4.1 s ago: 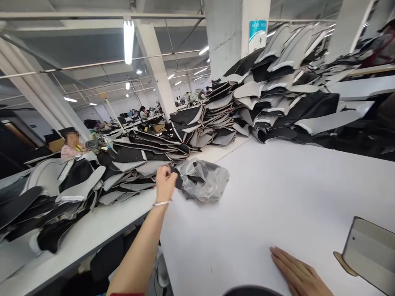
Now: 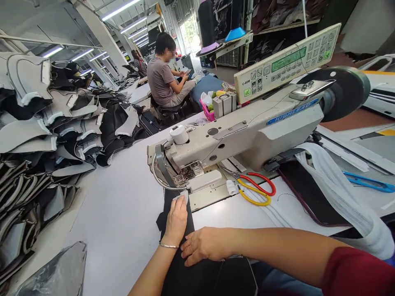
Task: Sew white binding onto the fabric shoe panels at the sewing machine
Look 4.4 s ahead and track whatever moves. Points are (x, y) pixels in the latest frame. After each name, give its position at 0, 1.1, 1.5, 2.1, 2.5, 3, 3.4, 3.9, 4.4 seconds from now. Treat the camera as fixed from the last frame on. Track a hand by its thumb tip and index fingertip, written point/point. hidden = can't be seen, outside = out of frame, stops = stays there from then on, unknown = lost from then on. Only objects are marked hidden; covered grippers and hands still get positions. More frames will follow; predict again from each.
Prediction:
black and gray shoe panel: (188, 267) (211, 259) (207, 246) (197, 233) (196, 235) (186, 229) (162, 217) (153, 202) (156, 190)
left hand: (182, 207)/(186, 199) (187, 205)/(190, 196) (190, 205)/(193, 203) (189, 196)/(193, 193) (186, 199)/(193, 199) (185, 194)/(191, 193) (187, 195)/(191, 193) (181, 195)/(188, 196) (183, 192)/(189, 189)
right hand: (198, 258)/(187, 268) (204, 245)/(195, 252) (201, 224)/(195, 230) (199, 207)/(198, 212) (213, 213)/(210, 215) (200, 203)/(198, 208) (200, 204)/(195, 210) (190, 221)/(180, 219) (175, 216)/(170, 205)

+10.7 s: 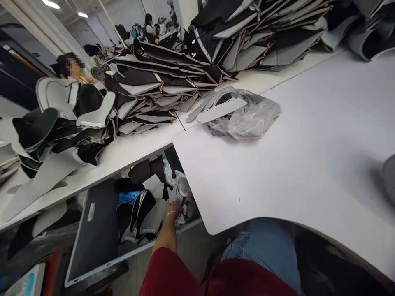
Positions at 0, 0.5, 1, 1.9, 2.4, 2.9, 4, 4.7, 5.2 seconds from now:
rounded gray and black shoe tongue: hidden (171, 193) (227, 90) hidden hidden hidden hidden hidden hidden
left hand: (182, 206)/(179, 203) (173, 196)/(171, 196) (224, 131)/(236, 104) outside outside outside outside outside unknown

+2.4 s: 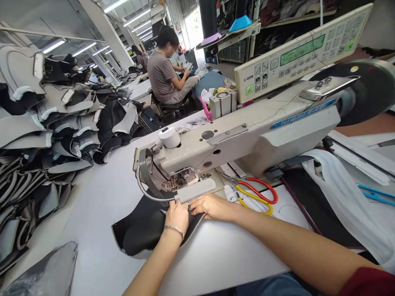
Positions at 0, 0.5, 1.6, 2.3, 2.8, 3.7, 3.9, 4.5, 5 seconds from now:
black and gray shoe panel: (139, 218) (143, 219) (140, 218) (135, 210) (132, 201) (153, 187) (152, 187) hidden hidden
rounded gray and black shoe tongue: (147, 232) (154, 230) (156, 232) (153, 229) (150, 224) (147, 217) (147, 217) (145, 203) (143, 199)
left hand: (181, 209)/(186, 208) (184, 203)/(186, 201) (185, 204)/(190, 200) (184, 204)/(187, 204) (183, 203)/(189, 203) (177, 202)/(183, 202) (176, 205)/(184, 205) (176, 199)/(183, 199) (176, 197)/(183, 195)
right hand: (202, 217)/(192, 218) (200, 214)/(194, 215) (201, 213)/(200, 216) (195, 214)/(194, 214) (188, 223)/(191, 225) (180, 223)/(176, 215) (181, 231)/(176, 219) (180, 217)/(174, 209) (183, 215)/(174, 208)

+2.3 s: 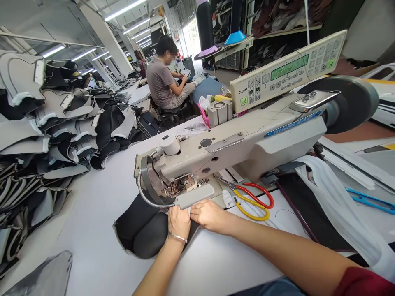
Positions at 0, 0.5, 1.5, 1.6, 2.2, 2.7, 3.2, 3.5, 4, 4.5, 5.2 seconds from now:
black and gray shoe panel: (137, 218) (134, 208) (153, 194) (153, 194) hidden hidden hidden (107, 225) (107, 225) (107, 225) (131, 206)
rounded gray and black shoe tongue: (153, 236) (149, 231) (147, 224) (147, 224) (144, 209) (143, 205) (144, 203) (136, 233) (130, 252) (130, 252) (132, 236)
white binding tape: (339, 206) (339, 206) (339, 206) (339, 206) (339, 206) (339, 206) (339, 206) (339, 206) (208, 248) (199, 288) (207, 250)
left hand: (183, 210)/(186, 209) (182, 209)/(188, 208) (176, 208)/(182, 208) (175, 211)/(183, 210) (175, 204)/(182, 205) (175, 203)/(182, 201) (175, 194)/(177, 191) (164, 219)/(170, 204) (210, 270)/(229, 276) (183, 244)/(193, 248) (162, 239)/(169, 211)
right hand: (195, 220)/(193, 220) (187, 229)/(190, 232) (179, 229)/(176, 221) (181, 237)/(176, 225) (179, 224)/(174, 215) (182, 221)/(173, 214) (196, 225)/(195, 227) (278, 233)/(272, 235) (230, 276)/(226, 277) outside (186, 218)/(185, 217)

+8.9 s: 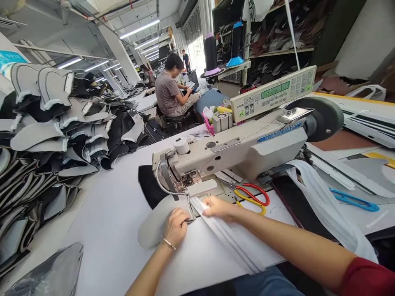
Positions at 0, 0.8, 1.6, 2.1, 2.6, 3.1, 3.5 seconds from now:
black and gray shoe panel: (150, 185) (153, 197) stops
rounded gray and black shoe tongue: (159, 222) (169, 233) (174, 227) (174, 227) (171, 231) (166, 225) (167, 226)
white binding tape: (225, 234) (199, 250) (189, 254) (219, 206) (322, 210) stops
red and yellow scissors: (249, 197) (249, 202) (205, 207) (236, 223) (248, 200) stops
left hand: (186, 221)/(192, 220) (192, 213)/(195, 215) (182, 214)/(186, 217) (224, 199)/(224, 202) (194, 222)/(198, 212) (182, 212)/(184, 207) (185, 214)/(190, 209)
right hand: (204, 215)/(203, 213) (259, 206)/(242, 190) (207, 211)/(202, 216) (241, 221)/(228, 203) (225, 204)/(216, 202) (196, 205)/(195, 206) (195, 209)/(194, 210)

